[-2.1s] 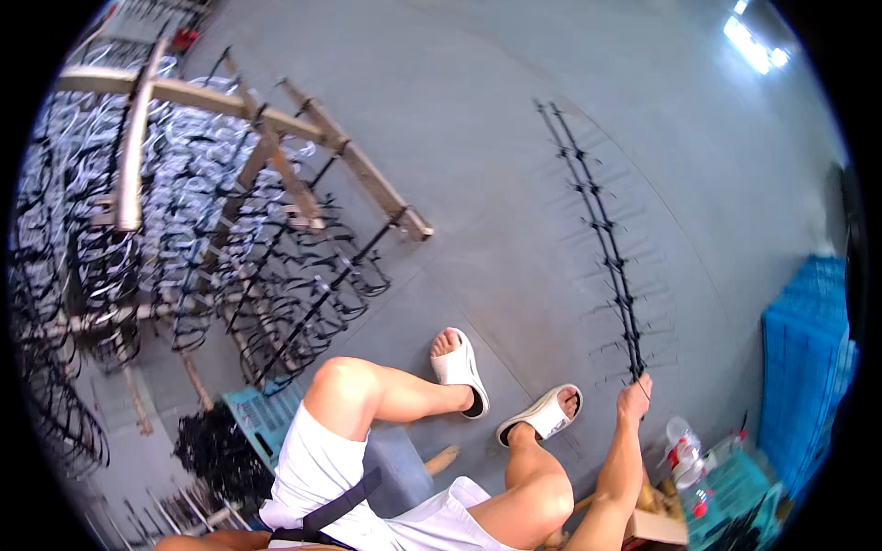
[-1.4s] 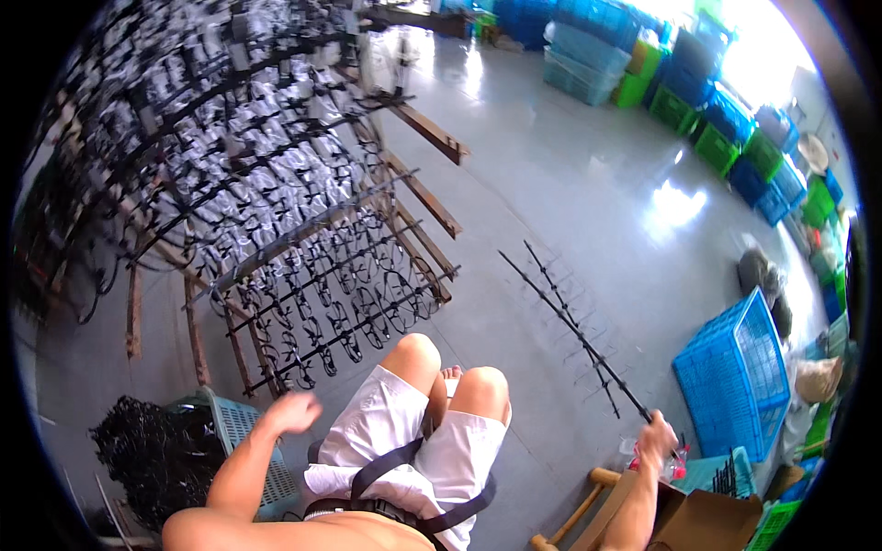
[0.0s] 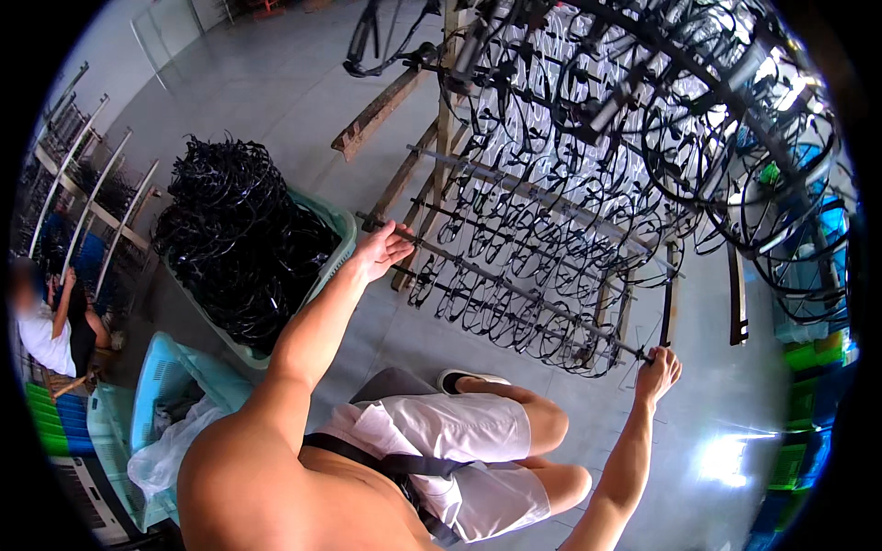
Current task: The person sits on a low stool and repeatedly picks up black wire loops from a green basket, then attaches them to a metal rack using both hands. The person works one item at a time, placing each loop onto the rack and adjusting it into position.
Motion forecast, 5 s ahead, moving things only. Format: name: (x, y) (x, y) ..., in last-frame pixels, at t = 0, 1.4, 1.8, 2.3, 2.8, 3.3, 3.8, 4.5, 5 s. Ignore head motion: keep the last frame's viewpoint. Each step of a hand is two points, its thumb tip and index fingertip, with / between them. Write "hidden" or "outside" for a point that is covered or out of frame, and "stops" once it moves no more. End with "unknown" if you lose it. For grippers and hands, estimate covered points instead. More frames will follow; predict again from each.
black metal rod with wire prongs: (503, 282) (521, 287) stops
black plastic eyeglass frame: hidden (295, 220) (317, 299) (441, 285) (398, 336) (471, 362) (704, 332) (656, 330) (630, 325)
small bunch of black eyeglass frames: hidden (291, 222) (309, 304) (433, 282) (394, 329) (468, 354) (496, 388) (463, 308) (463, 315)
left hand: (393, 220)/(404, 228) (298, 227)/(294, 232) (308, 303)/(312, 269) (338, 329)/(322, 305) (407, 338)/(427, 333) (479, 413)/(475, 400) (428, 429)/(514, 391) (512, 320)/(512, 307) (512, 327)/(511, 322)
right hand: (660, 353)/(662, 352) (369, 309)/(366, 300) (307, 289)/(319, 253) (465, 315)/(433, 323) (411, 364)/(420, 364) (501, 376)/(494, 366) (708, 352)/(703, 344) (675, 317)/(666, 319) (643, 311)/(638, 314)

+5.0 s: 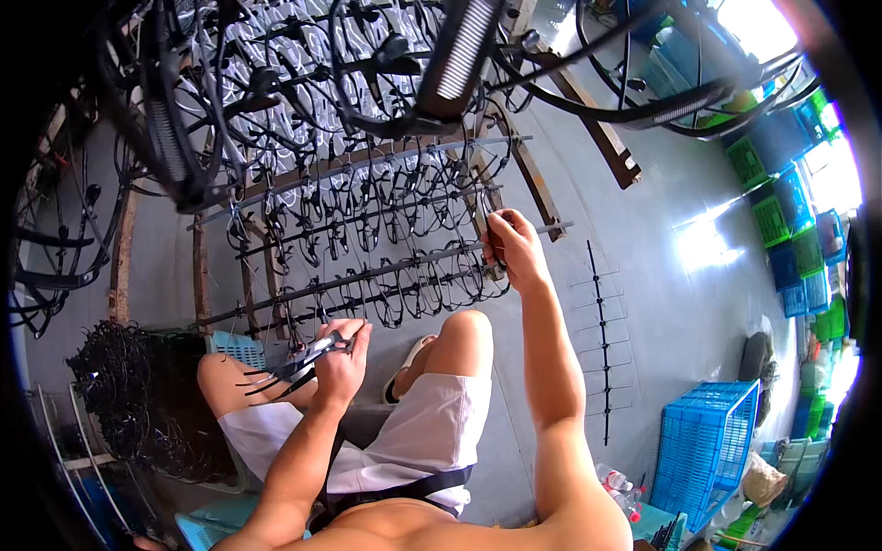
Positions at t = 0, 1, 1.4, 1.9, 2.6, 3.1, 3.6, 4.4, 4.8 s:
black plastic eyeglass frame: (491, 237) (499, 250) (502, 253) (504, 248) (505, 226) (494, 243) stops
black plastic eyeglass frame: hidden hidden hidden hidden hidden hidden (231, 419) (234, 328) (234, 327)
small bunch of black eyeglass frames: (314, 354) (309, 349) (309, 342) (317, 353) (325, 353) (312, 413) (207, 405) (211, 360) (217, 366)
left hand: (367, 329)/(362, 326) (361, 315)/(357, 313) (359, 309)/(354, 307) (369, 323)/(364, 321) (379, 330)/(376, 331) (301, 389)/(334, 359) (208, 409)/(226, 380) (254, 363)/(236, 343) (259, 360)/(249, 354)
right hand: (493, 214)/(491, 220) (504, 226)/(499, 237) (505, 227)/(501, 238) (506, 220)/(501, 232) (506, 188)/(494, 205) (375, 360)/(367, 341) (244, 434)/(243, 417) (219, 296)/(225, 292) (223, 299)/(227, 296)

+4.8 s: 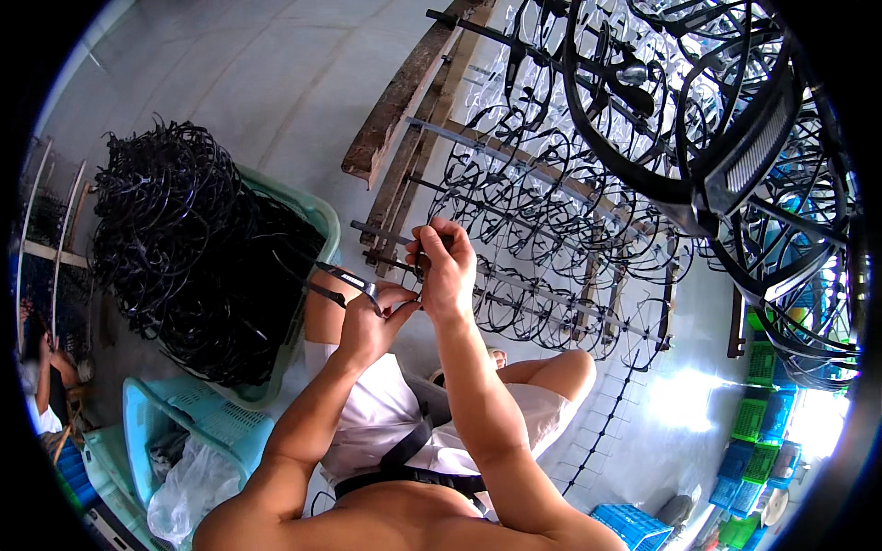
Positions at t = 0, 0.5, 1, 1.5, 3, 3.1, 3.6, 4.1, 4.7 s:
small bunch of black eyeglass frames: (351, 282) (348, 269) (347, 269) (352, 258) (369, 265) (367, 265) (390, 206) hidden hidden
left hand: (416, 309)/(410, 296) (419, 304)/(406, 278) (409, 302)/(404, 294) (411, 291)/(406, 280) (412, 291)/(413, 292) (412, 289)/(413, 292) (427, 239)/(422, 245) (362, 233)/(385, 222) (410, 287)/(395, 263)
right hand: (429, 228)/(429, 225) (423, 229)/(423, 224) (428, 221)/(428, 217) (423, 235)/(418, 232) (413, 264)/(428, 226) (415, 264)/(425, 232) (411, 286)/(412, 276) (407, 299)/(433, 263) (566, 281)/(555, 273)

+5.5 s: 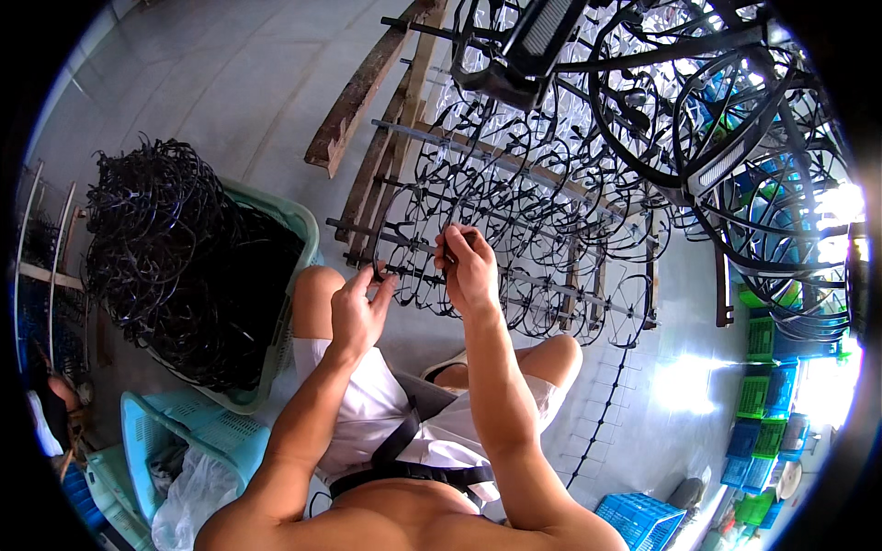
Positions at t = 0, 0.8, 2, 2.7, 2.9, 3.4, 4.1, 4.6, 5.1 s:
black plastic eyeglass frame: hidden hidden hidden (273, 275) (268, 299) (344, 367) (644, 314) (496, 275) (494, 285)
black plastic eyeglass frame: hidden hidden hidden (271, 279) (264, 304) (330, 393) (392, 407) (388, 417) (407, 270)
left hand: (391, 279)/(382, 268) (394, 275)/(384, 256) (295, 263)/(289, 273) (279, 255)/(282, 260) (261, 256)/(282, 289) (319, 410)/(334, 358) (385, 421)/(411, 381) (451, 400)/(457, 352) (433, 294)/(423, 280)
right hand: (454, 228)/(450, 232) (451, 250)/(445, 257) (417, 323)/(420, 303) (349, 339)/(349, 323) (311, 314)/(298, 276) (362, 367)/(354, 347) (652, 342)/(639, 337) (507, 246)/(504, 248) (507, 257)/(506, 259)

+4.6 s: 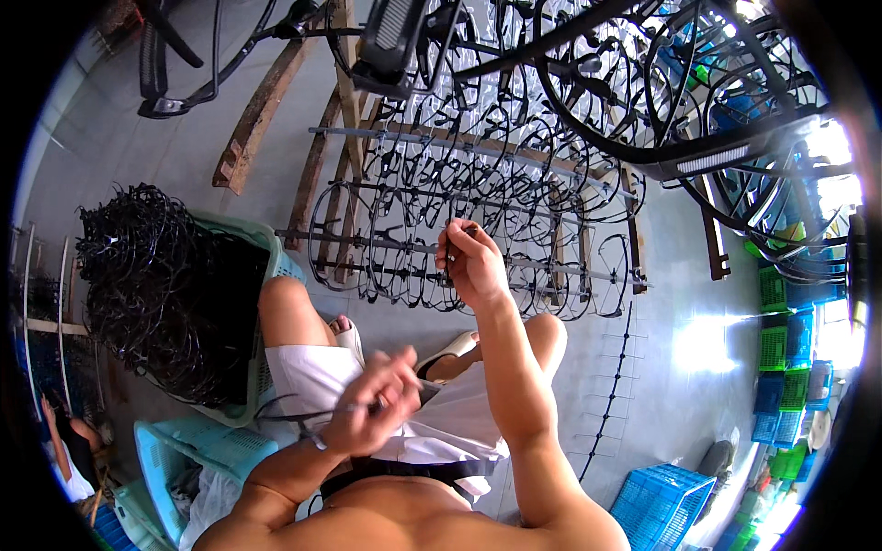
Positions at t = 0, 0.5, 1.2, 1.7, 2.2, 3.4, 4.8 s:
black plastic eyeglass frame: (449, 259) (447, 270) (445, 278) (461, 279) (476, 280) (476, 280) hidden
black plastic eyeglass frame: (338, 413) (358, 267) (360, 259) (379, 301) (575, 245) (496, 277) hidden
left hand: (404, 393)/(399, 342) (387, 287)/(376, 275) (394, 277)/(385, 267) (392, 374)/(389, 367) (433, 316)/(414, 279) (449, 286)/(442, 284) (241, 367)/(236, 361)
right hand: (454, 226)/(452, 229) (455, 238)/(453, 240) (457, 252)/(456, 254) (403, 323)/(410, 270) (584, 255)/(566, 252) (511, 250)/(507, 258) (254, 371)/(228, 352)

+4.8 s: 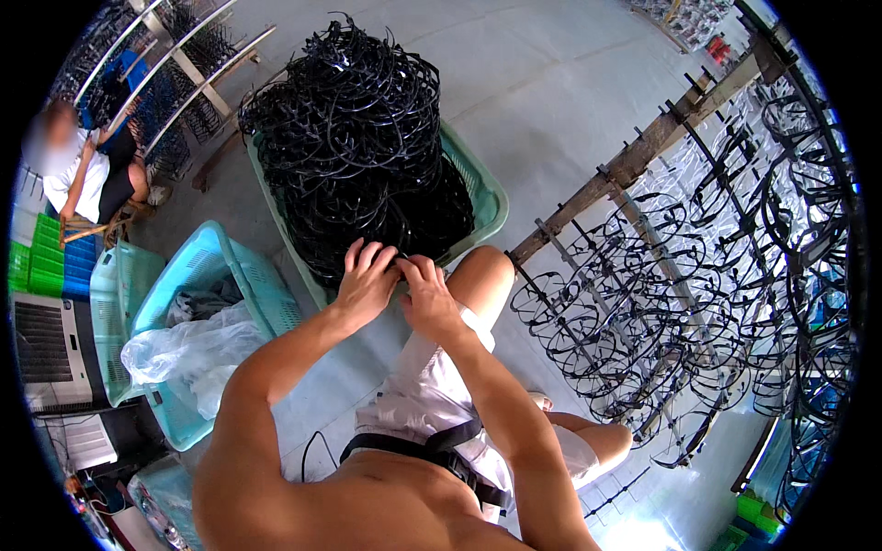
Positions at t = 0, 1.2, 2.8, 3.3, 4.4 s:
bunch of black eyeglass frames: (397, 262) (410, 280) (518, 362) (551, 379) (543, 419)
left hand: (390, 280)/(390, 270) (402, 293)/(404, 275) (503, 399)/(520, 347) (546, 418)/(548, 399) (506, 466)/(535, 444)
right hand: (407, 295)/(401, 262) (436, 295)/(424, 260) (515, 389)/(508, 356) (563, 413)/(552, 411) (584, 418)/(587, 394)

